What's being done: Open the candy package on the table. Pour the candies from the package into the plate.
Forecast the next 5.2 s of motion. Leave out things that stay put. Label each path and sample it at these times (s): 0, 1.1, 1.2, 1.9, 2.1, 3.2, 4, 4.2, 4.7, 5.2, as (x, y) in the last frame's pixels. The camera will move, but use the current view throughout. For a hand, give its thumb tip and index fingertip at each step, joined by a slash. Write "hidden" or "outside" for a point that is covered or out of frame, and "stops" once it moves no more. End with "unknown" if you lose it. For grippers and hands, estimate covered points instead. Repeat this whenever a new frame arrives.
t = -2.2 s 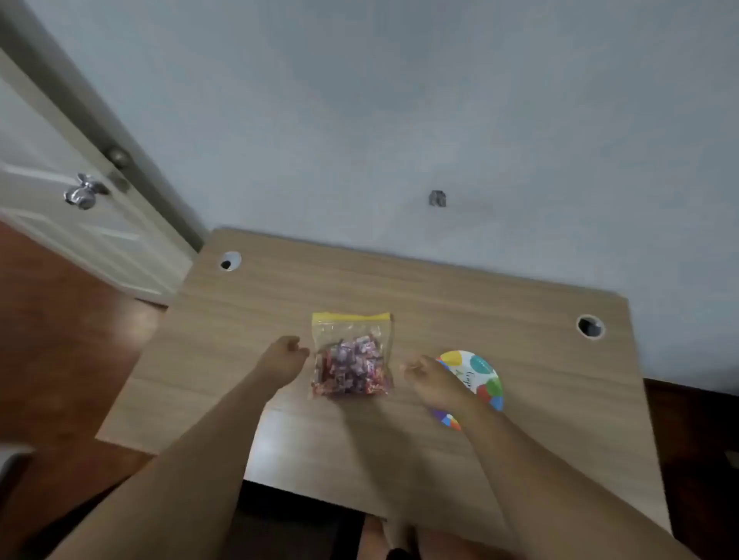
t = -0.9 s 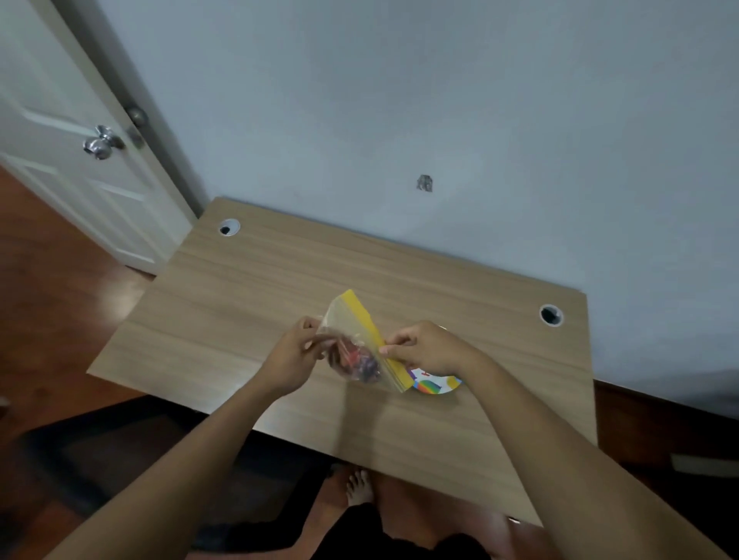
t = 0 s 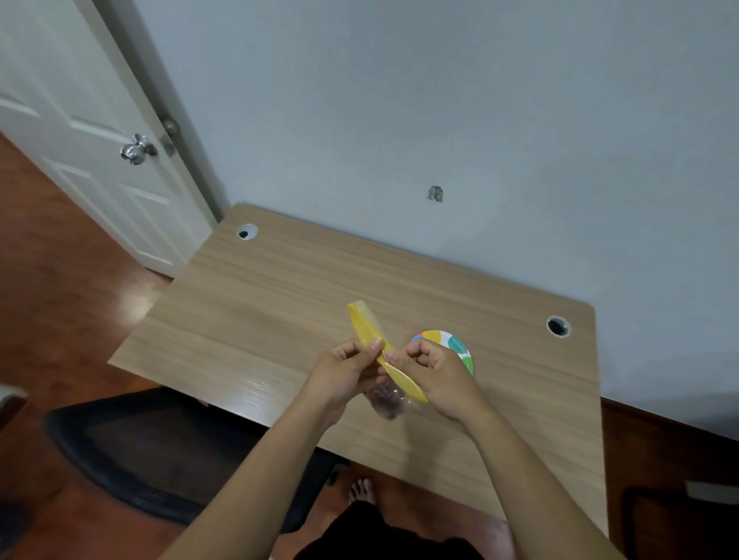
clear zip bag of candies with yellow seal: (385, 363) (405, 344) (404, 339) (434, 369) (434, 382) (444, 399) (437, 412) stops
left hand: (381, 344)/(383, 355) (376, 331)/(384, 342) (371, 329)/(374, 342) (359, 374)/(368, 342) (417, 409)/(422, 336) (446, 364)/(448, 370) (439, 380)/(437, 391) (439, 380)/(438, 394) (436, 385)/(435, 405) (436, 387)/(435, 408)
right hand: (390, 353)/(398, 366) (447, 323)/(449, 337) (437, 322)/(445, 337) (455, 340)/(464, 339) (459, 343)/(469, 345) (476, 371)/(453, 379) (450, 400)/(441, 408) (448, 393)/(441, 406) (453, 397)/(443, 404) (453, 400)/(443, 402)

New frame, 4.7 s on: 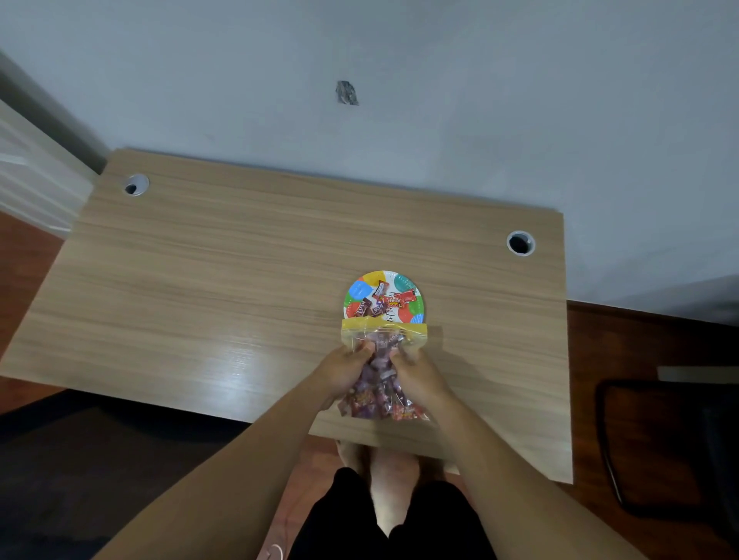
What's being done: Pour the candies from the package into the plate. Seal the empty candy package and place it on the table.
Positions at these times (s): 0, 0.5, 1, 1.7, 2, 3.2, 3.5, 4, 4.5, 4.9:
clear zip bag of candies with yellow seal: (383, 369) (382, 371) (382, 369) (379, 372) (377, 376) (359, 311) (344, 317) (342, 320) (320, 330) (302, 316)
left hand: (374, 341)/(377, 361) (374, 343)/(376, 365) (377, 343)/(375, 365) (371, 349)/(374, 363) (368, 354)/(371, 368) (308, 283)/(314, 285) (320, 286)/(317, 291) (327, 297)/(323, 293) (305, 299)/(300, 304) (281, 281)/(275, 288)
right hand: (396, 350)/(386, 358) (396, 353)/(387, 355) (394, 355)/(393, 354) (396, 365)/(394, 363) (401, 361)/(396, 372) (396, 311)/(398, 315) (360, 339)/(365, 312) (334, 297)/(342, 299) (308, 301)/(322, 301) (304, 300)/(329, 304)

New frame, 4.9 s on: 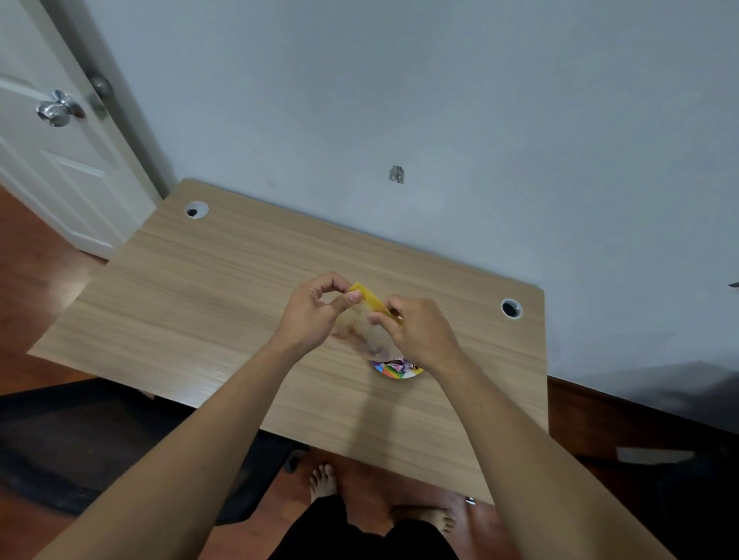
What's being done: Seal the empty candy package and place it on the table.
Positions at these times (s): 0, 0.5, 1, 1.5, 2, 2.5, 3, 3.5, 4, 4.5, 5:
clear zip bag of candies with yellow seal: (366, 326) (361, 326) (353, 318) (345, 320) (338, 321) (345, 331) (354, 333) (355, 330) (352, 330) (316, 339) (311, 334)
left hand: (356, 296)/(350, 300) (350, 295)/(346, 298) (321, 284)/(317, 287) (309, 288)/(305, 292) (296, 283)/(294, 290) (311, 302)/(307, 277) (356, 310)/(353, 307) (344, 313)/(341, 311) (306, 313)/(301, 311) (257, 323)/(258, 328) (263, 306)/(264, 297)
right hand: (370, 312)/(385, 320) (373, 316)/(386, 327) (368, 317)/(391, 331) (365, 324)/(387, 334) (374, 328)/(390, 340) (376, 319)/(374, 322) (366, 314)/(367, 320) (380, 312)/(381, 320) (389, 309)/(385, 313) (353, 334)/(350, 341) (370, 336)/(364, 335)

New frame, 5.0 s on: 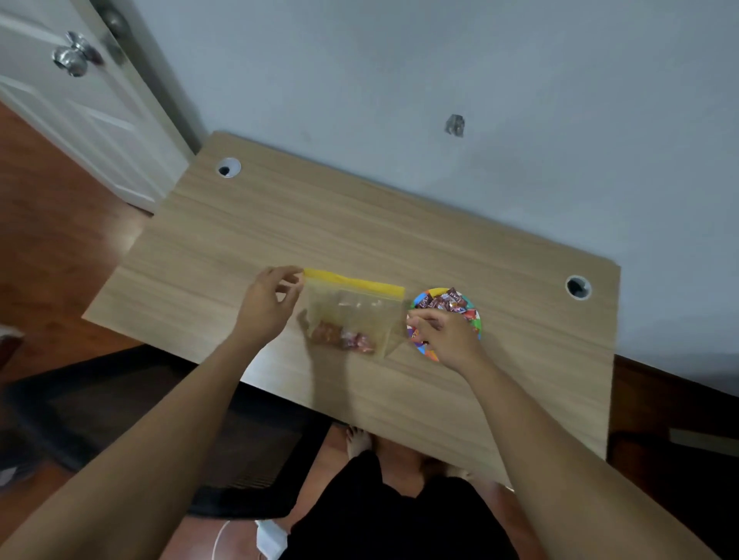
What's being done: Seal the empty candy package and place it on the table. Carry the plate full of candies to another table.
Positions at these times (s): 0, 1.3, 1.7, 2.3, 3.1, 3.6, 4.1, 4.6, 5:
colorful birthday paper plate: (443, 323) (440, 333) (444, 338) (494, 378) outside outside outside outside outside
left hand: (298, 287)/(299, 276) (408, 324)/(407, 322) (411, 330)/(415, 327) (459, 354)/(463, 351) outside outside outside outside outside
right hand: (415, 322)/(407, 319) (477, 344)/(477, 344) (481, 356)/(482, 356) (534, 416)/(534, 417) outside outside outside outside outside

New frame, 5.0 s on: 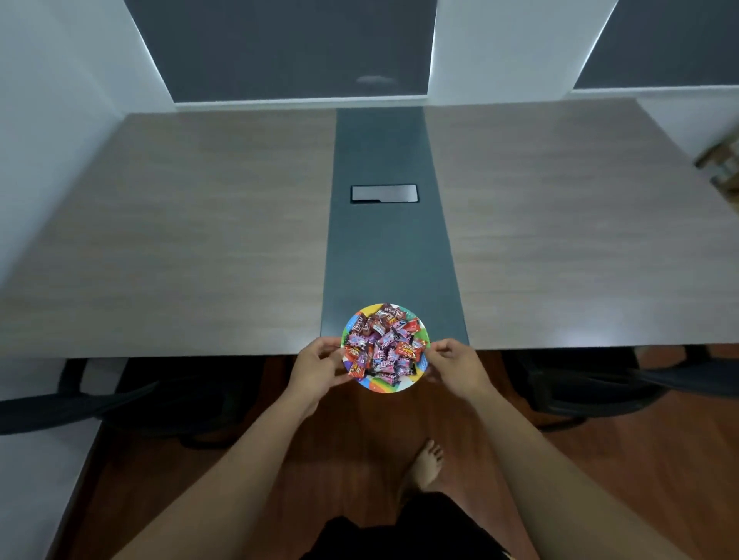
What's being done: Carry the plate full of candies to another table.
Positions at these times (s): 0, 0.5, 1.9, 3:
colorful birthday paper plate: (386, 348) (399, 275) (380, 186) (383, 186)
left hand: (344, 350)/(346, 346) (363, 276)/(366, 274) (354, 183)/(357, 180) (354, 197)/(355, 198)
right hand: (426, 352)/(429, 357) (432, 273)/(439, 278) (404, 188)/(407, 192) (409, 193)/(407, 194)

